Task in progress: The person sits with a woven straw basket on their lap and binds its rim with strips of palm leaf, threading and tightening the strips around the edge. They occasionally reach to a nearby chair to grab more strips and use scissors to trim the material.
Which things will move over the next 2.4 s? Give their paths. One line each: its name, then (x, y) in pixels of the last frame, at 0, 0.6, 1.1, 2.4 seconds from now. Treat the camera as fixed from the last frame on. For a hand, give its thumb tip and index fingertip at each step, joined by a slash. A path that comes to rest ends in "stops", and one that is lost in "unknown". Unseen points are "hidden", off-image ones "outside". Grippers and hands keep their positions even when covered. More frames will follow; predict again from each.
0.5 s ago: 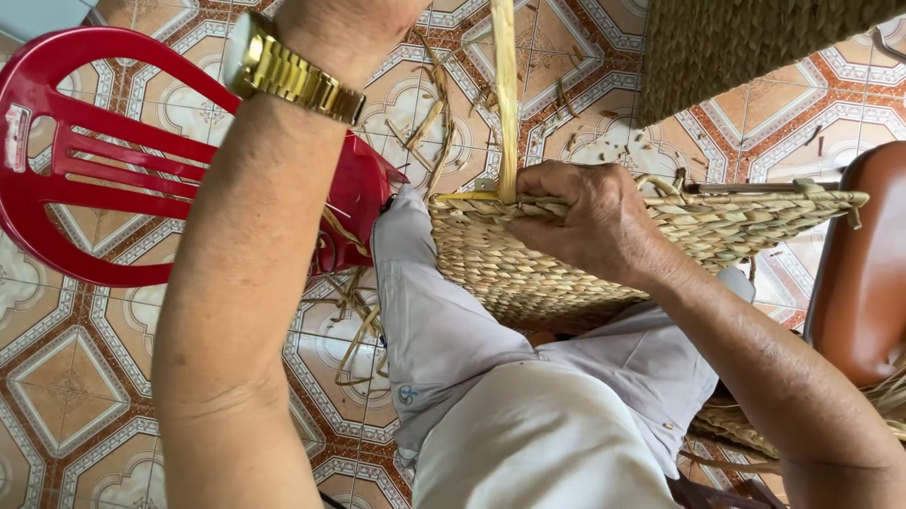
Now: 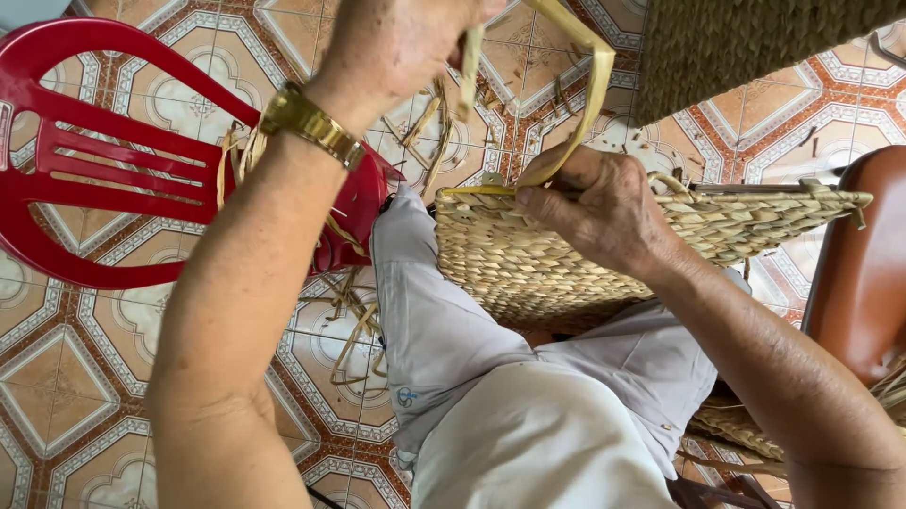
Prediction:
pale palm leaf strip: (600, 59) (582, 58) stops
left hand: (505, 8)/(490, 30) (522, 67)/(513, 89) (522, 60)/(521, 77) (527, 125)/(518, 109)

